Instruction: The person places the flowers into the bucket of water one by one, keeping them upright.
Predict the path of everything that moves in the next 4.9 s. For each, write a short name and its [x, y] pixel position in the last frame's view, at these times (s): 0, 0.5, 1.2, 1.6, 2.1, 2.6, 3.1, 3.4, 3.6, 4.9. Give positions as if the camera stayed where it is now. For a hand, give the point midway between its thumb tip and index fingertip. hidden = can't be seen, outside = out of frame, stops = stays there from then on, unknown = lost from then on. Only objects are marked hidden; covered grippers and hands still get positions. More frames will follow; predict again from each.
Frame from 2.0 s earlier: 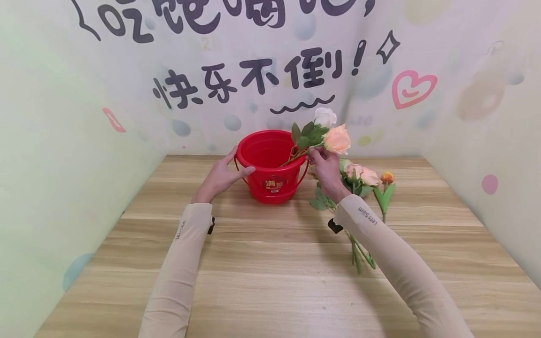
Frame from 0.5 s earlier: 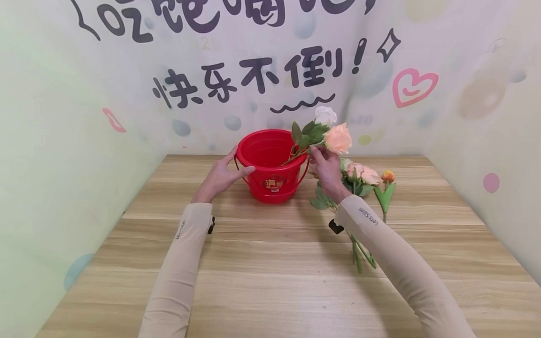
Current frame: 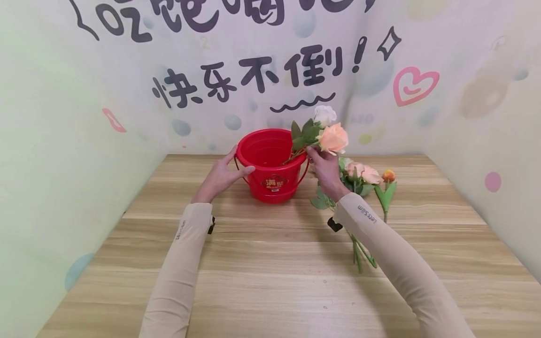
peach rose with dark leaves: [353, 178] [353, 178] [353, 178] [353, 178] [353, 178] [353, 178] [353, 178] [353, 178] [353, 178] [359, 191]
right hand: [308, 145] [304, 147] [310, 154] [310, 159] [327, 163] [350, 166] [358, 179] [358, 185] [358, 187] [352, 194]

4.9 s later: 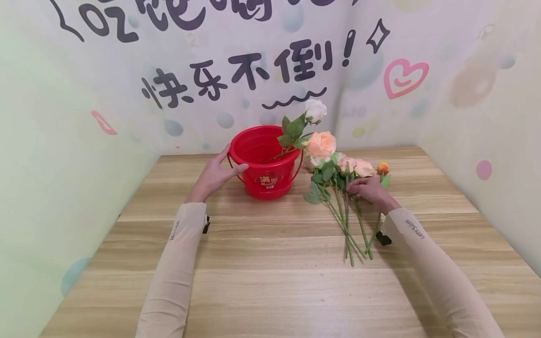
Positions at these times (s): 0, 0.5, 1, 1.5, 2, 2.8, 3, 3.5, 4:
peach rose with dark leaves: [347, 184] [349, 182] [354, 177] [361, 169] [366, 161] [373, 151] [371, 149] [355, 143] [340, 142]
right hand: [346, 188] [347, 185] [353, 177] [362, 168] [368, 160] [374, 149] [373, 145] [360, 140] [345, 141]

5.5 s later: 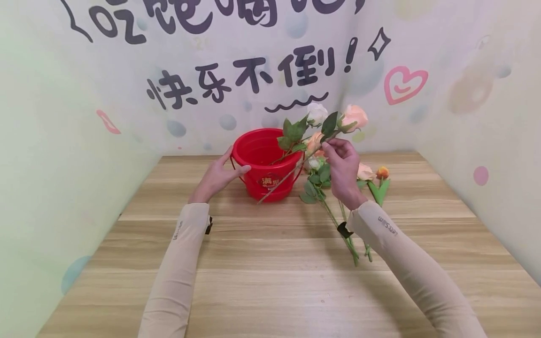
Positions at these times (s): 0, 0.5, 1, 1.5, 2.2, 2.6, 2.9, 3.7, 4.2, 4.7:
peach rose with dark leaves: [322, 144] [326, 141] [329, 139] [333, 137] [334, 137] [332, 138] [325, 142] [314, 144] [310, 146] [305, 148]
right hand: [324, 143] [329, 139] [333, 137] [337, 136] [336, 137] [333, 139] [326, 141] [314, 147] [308, 149] [303, 151]

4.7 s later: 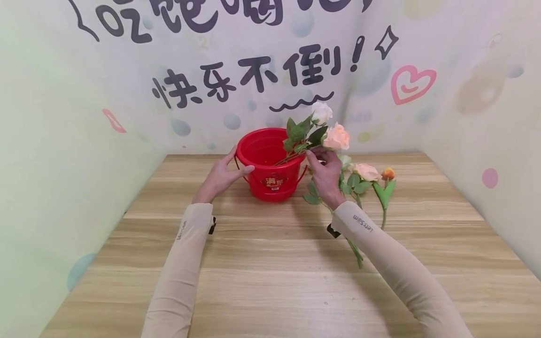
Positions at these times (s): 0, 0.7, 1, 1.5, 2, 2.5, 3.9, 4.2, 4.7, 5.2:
right hand: [307, 151] [305, 153] [304, 153] [303, 154] [303, 154] [307, 159] [355, 182] [363, 188] [363, 196] [360, 199]

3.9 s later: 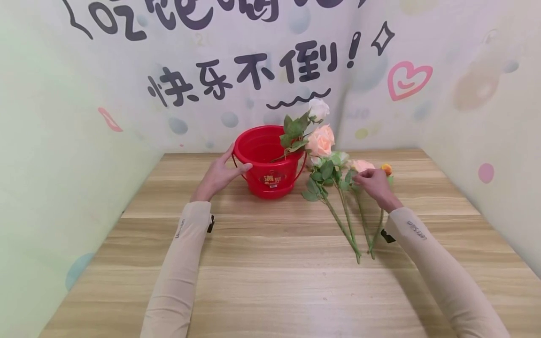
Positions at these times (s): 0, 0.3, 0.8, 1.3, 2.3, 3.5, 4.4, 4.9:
pale pink rose with light green leaves: [354, 188] [354, 188] [354, 188] [356, 191] [354, 191] [361, 174] [362, 164] [358, 159]
right hand: [353, 178] [361, 185] [360, 192] [357, 195] [356, 193] [356, 181] [358, 167] [355, 159]

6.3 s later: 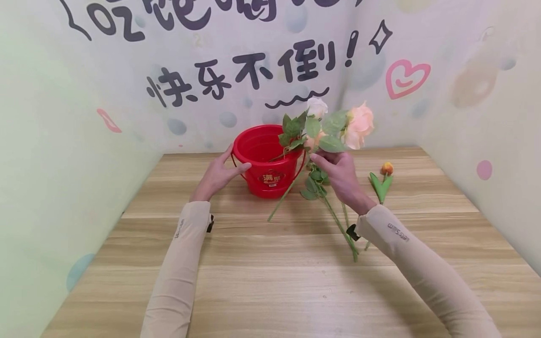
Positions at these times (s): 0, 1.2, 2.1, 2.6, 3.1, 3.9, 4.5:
pale pink rose with light green leaves: [318, 148] [326, 136] [330, 135] [323, 139] [318, 141] [312, 145] [310, 145]
right hand: [311, 155] [321, 135] [323, 134] [315, 138] [309, 143] [301, 144] [300, 144]

